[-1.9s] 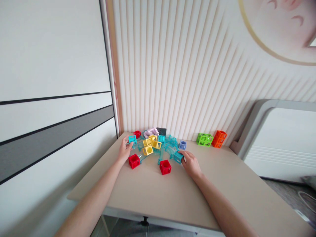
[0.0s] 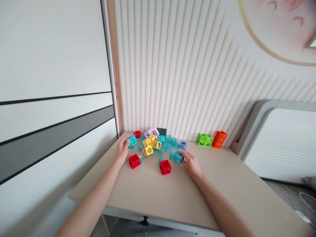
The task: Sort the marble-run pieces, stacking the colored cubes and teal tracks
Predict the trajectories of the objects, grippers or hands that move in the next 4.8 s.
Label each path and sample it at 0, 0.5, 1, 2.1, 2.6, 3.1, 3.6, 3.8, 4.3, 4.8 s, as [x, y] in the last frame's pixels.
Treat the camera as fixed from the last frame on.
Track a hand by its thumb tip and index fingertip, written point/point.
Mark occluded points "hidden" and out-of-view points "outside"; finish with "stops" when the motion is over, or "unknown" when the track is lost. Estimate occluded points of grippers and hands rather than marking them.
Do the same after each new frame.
teal cube: [178, 157] [178, 158] [178, 158] [172, 158] [172, 161] [172, 161] [173, 159] [173, 159] [172, 160] [170, 156]
teal cube: [132, 141] [132, 140] [132, 140] [161, 149] [163, 156] [162, 159] [163, 157] [163, 157] [162, 157] [160, 156]
left hand: [131, 139]/[130, 137] [132, 140]/[129, 135] [135, 143]/[131, 135] [160, 152]/[159, 142] [164, 159]/[164, 148] [166, 161]/[167, 153] [168, 163]/[167, 152] [167, 161]/[167, 151] [165, 158]/[165, 150] [165, 158]/[164, 149]
right hand: [183, 158]/[178, 154] [183, 158]/[178, 154] [183, 158]/[177, 154] [177, 160]/[172, 154] [177, 162]/[171, 156] [177, 163]/[170, 154] [179, 159]/[173, 154] [179, 158]/[173, 155] [178, 159]/[171, 157] [178, 158]/[173, 150]

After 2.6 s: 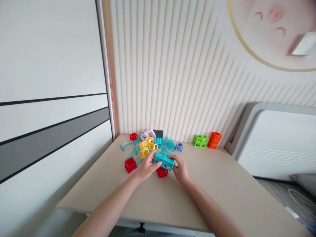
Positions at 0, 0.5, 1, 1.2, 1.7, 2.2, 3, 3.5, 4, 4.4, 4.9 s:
teal cube: [168, 163] [169, 164] [169, 161] [170, 161] [168, 163] [167, 158] [170, 163] [169, 164] [171, 169] [168, 167] [159, 153]
teal cube: [159, 159] [159, 162] [160, 160] [160, 160] [158, 160] [157, 158] [159, 164] [159, 165] [162, 168] [160, 167] [151, 156]
left hand: [161, 162]/[161, 150] [163, 164]/[163, 155] [164, 166]/[164, 154] [163, 164]/[163, 154] [162, 160]/[162, 152] [162, 161]/[160, 151] [163, 169]/[165, 156] [164, 171]/[165, 156] [164, 176]/[167, 158] [162, 173]/[167, 160] [157, 157]/[156, 150]
right hand: [174, 164]/[168, 158] [173, 165]/[167, 156] [175, 161]/[170, 156] [175, 160]/[170, 158] [174, 161]/[168, 159] [174, 160]/[170, 152] [167, 167]/[166, 158] [166, 169]/[165, 158] [165, 176]/[163, 160] [163, 174]/[161, 159] [157, 142]/[156, 135]

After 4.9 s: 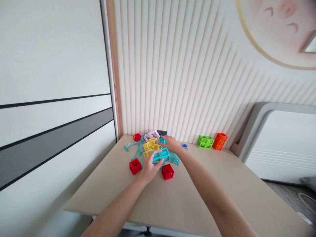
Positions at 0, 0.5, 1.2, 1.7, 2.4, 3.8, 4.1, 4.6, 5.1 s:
teal cube: [162, 141] [163, 141] [165, 136] [171, 135] [173, 150] [176, 157] stops
left hand: [163, 159]/[161, 152] [161, 157]/[159, 150] [161, 157]/[159, 150] [160, 153]/[156, 148] [159, 155]/[158, 148] [162, 160]/[162, 154] [163, 162]/[163, 156] [165, 164]/[164, 157] [162, 161]/[163, 153]
right hand: [162, 143]/[161, 136] [163, 144]/[160, 135] [167, 140]/[166, 132] [170, 140]/[173, 131] [173, 157]/[176, 147] [174, 160]/[174, 161] stops

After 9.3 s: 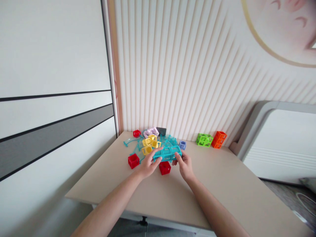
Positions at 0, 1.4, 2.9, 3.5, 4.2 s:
teal cube: [167, 154] [174, 151] [174, 147] [188, 142] [216, 147]
teal cube: [157, 155] [165, 156] [166, 154] [180, 145] [211, 150]
teal cube: [176, 152] [182, 147] [182, 142] [198, 139] [221, 143]
left hand: [161, 158]/[162, 148] [165, 169]/[175, 164] [163, 161]/[163, 149] [161, 159]/[165, 152] [159, 158]/[163, 151]
right hand: [176, 152]/[174, 156] [181, 149]/[184, 142] [176, 152]/[174, 147] [189, 146]/[188, 144] [212, 149]/[216, 147]

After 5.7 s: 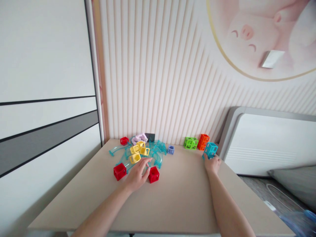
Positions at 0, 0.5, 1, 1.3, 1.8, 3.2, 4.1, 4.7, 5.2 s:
red cube: [154, 174] [154, 174] [154, 174] [154, 174] [154, 175] [159, 171] [159, 172] [162, 157] [166, 157]
red cube: [120, 171] [120, 171] [120, 171] [120, 171] [120, 171] [120, 170] [119, 177] [144, 159] [158, 173]
left hand: [148, 168]/[152, 160] [148, 167]/[152, 160] [148, 168]/[152, 160] [151, 170]/[154, 163] [154, 181]/[158, 167] [121, 173]/[124, 165] [118, 179]/[127, 170] [146, 162]/[148, 151] [160, 171]/[156, 156]
right hand: [205, 154]/[212, 155] [205, 154]/[212, 154] [205, 155]/[212, 153] [206, 158]/[213, 155] [169, 161]/[165, 157] [163, 175]/[160, 171] [163, 175]/[159, 171] [166, 158]/[165, 155] [171, 157]/[169, 156]

